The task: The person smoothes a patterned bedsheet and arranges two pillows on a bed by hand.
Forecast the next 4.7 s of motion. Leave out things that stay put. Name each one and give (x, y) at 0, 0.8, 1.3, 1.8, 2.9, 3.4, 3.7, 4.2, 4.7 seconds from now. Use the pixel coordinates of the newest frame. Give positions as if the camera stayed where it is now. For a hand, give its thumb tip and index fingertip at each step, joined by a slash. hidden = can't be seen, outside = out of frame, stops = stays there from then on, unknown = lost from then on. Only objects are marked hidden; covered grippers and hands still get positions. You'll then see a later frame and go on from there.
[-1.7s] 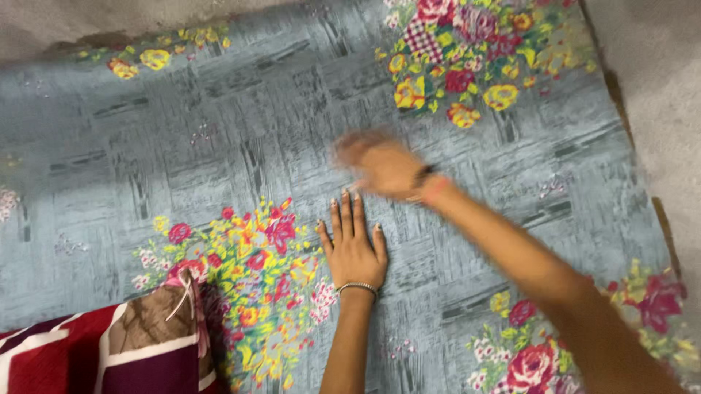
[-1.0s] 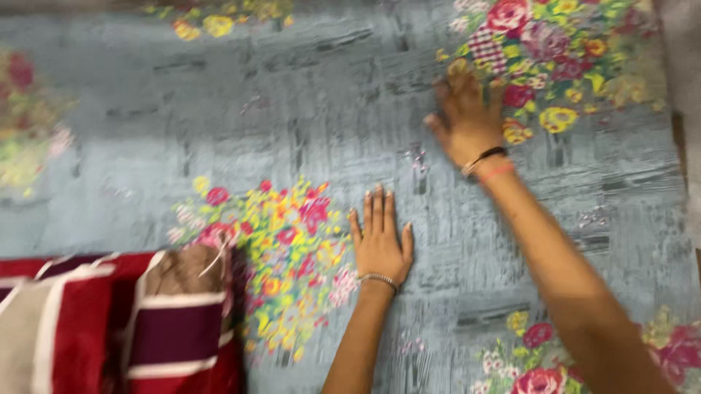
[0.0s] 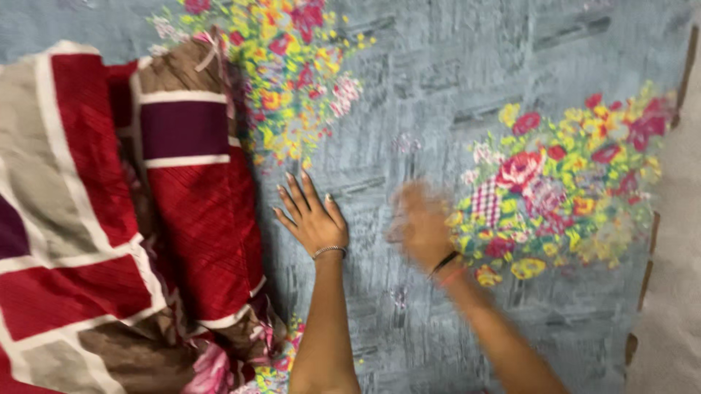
red, purple and beige patchwork pillow: (60, 252) (60, 252) (60, 252) (60, 252) outside outside outside outside (291, 388)
left hand: (328, 196)/(301, 173) outside/(372, 375) outside outside outside outside outside outside outside
right hand: (400, 223)/(405, 190) outside outside outside outside outside outside outside outside

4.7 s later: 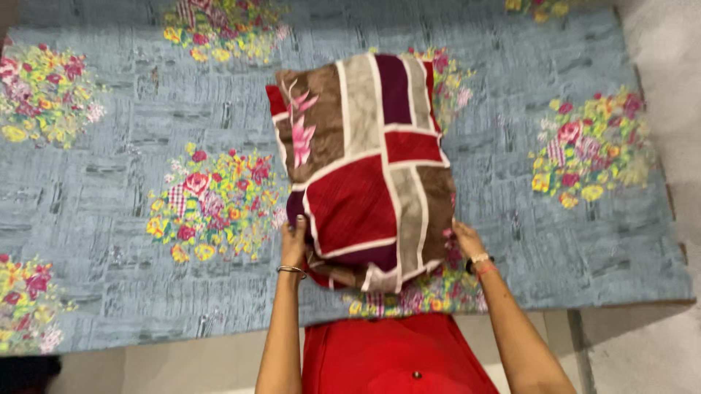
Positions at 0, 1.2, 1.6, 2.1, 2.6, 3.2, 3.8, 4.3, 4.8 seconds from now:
red, purple and beige patchwork pillow: (367, 170) (391, 162) (388, 166) (382, 166) (373, 162) (358, 166) (333, 181) (329, 181) (337, 178)
left hand: (299, 217)/(294, 220) (357, 261)/(349, 273) (354, 271)/(345, 262) (326, 270)/(323, 270) (331, 244)/(314, 240) (304, 232)/(289, 227) (253, 83)/(227, 86) (250, 79)/(260, 97) (263, 87)/(258, 99)
right hand: (451, 215)/(443, 223) (473, 238)/(469, 239) (480, 238)/(476, 239) (476, 239)/(473, 240) (466, 221)/(468, 218) (446, 185)/(449, 171) (322, 128)/(318, 110) (373, 48)/(373, 51) (389, 42)/(386, 45)

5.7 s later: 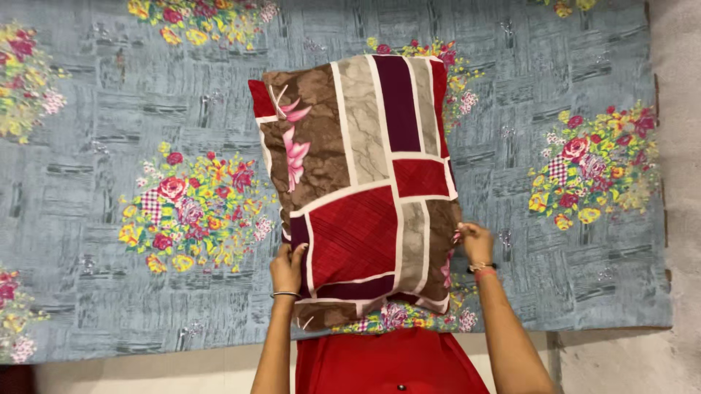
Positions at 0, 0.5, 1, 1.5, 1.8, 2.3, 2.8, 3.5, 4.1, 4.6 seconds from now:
red, purple and beige patchwork pillow: (365, 188) (395, 186) (420, 195) (426, 196) (421, 192) (434, 187) (429, 183) (440, 181) (431, 199) (422, 201)
left hand: (302, 246)/(293, 257) (347, 292)/(338, 287) (366, 333)/(359, 337) (338, 345)/(336, 345) (339, 339)/(337, 338) (369, 316)/(375, 325) (365, 324)/(364, 311) (365, 324)/(368, 317) (372, 195)/(334, 191) (382, 197)/(341, 175)
right hand: (458, 217)/(455, 221) (465, 277)/(463, 277) (495, 321)/(491, 315) (516, 315)/(513, 314) (512, 314)/(507, 313) (514, 303)/(484, 312) (508, 299)/(500, 293) (514, 307)/(515, 302) (501, 196)/(516, 187) (484, 182)/(489, 168)

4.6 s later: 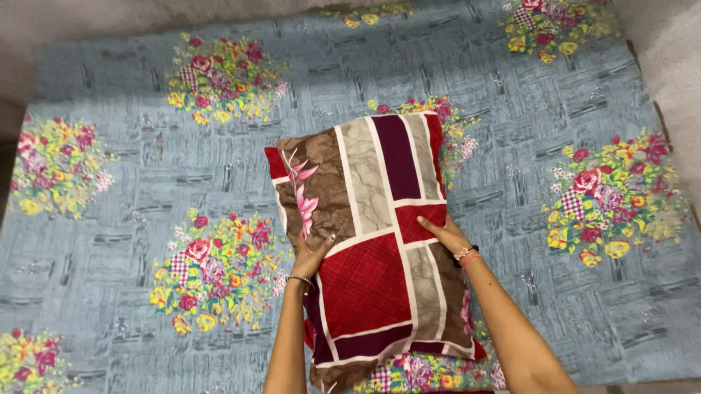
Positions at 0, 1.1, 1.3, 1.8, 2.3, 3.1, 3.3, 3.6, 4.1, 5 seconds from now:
red, purple and beige patchwork pillow: (372, 241) (522, 155) (522, 115) (514, 55) (497, 50) (492, 43) (492, 34) (497, 39) (498, 45) (500, 30)
left hand: (333, 240)/(304, 227) (483, 154)/(474, 138) (482, 113)/(473, 99) (476, 38)/(468, 26) (449, 45)/(427, 44) (454, 102)/(444, 113) (451, 117)/(442, 122) (432, 129)/(428, 138) (422, 145)/(415, 151) (425, 120)/(430, 119)
right hand: (422, 218)/(432, 207) (562, 134)/(560, 134) (566, 95)/(563, 91) (558, 22)/(557, 21) (554, 18)/(560, 15) (549, 85)/(544, 92) (551, 106)/(550, 111) (570, 116)/(568, 123) (578, 129)/(586, 128) (576, 105)/(575, 103)

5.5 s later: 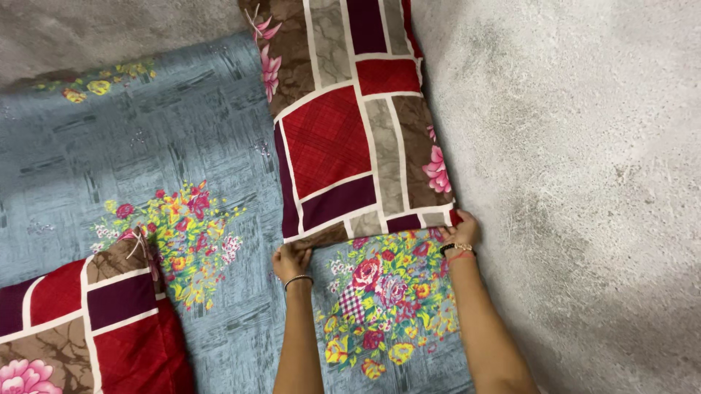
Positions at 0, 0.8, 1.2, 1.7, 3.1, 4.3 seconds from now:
red, purple and beige patchwork pillow: (353, 109) (352, 102) (358, 86) (353, 87) (350, 92) (348, 75)
left hand: (287, 245)/(288, 247) (304, 140)/(289, 148) (328, 132)/(308, 141) (333, 209)/(325, 213) (329, 219)/(337, 224) (289, 171)/(289, 169)
right hand: (459, 212)/(457, 208) (400, 116)/(428, 100) (412, 92)/(425, 84) (431, 167)/(460, 127) (435, 180)/(440, 178) (454, 144)/(463, 141)

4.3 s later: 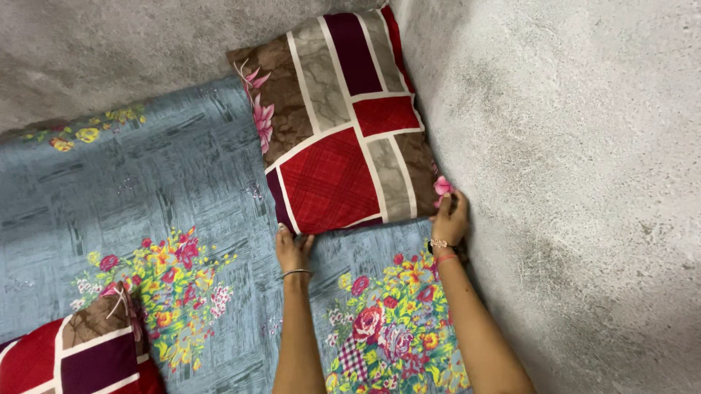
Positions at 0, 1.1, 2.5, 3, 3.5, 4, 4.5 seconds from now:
red, purple and beige patchwork pillow: (340, 129) (341, 139) stops
left hand: (281, 226)/(282, 220) (297, 251)/(285, 265) (343, 258)/(326, 230) (364, 371)/(348, 339) outside outside outside
right hand: (448, 194)/(457, 191) (447, 206)/(444, 214) (371, 249)/(387, 218) (404, 339)/(404, 311) outside outside outside

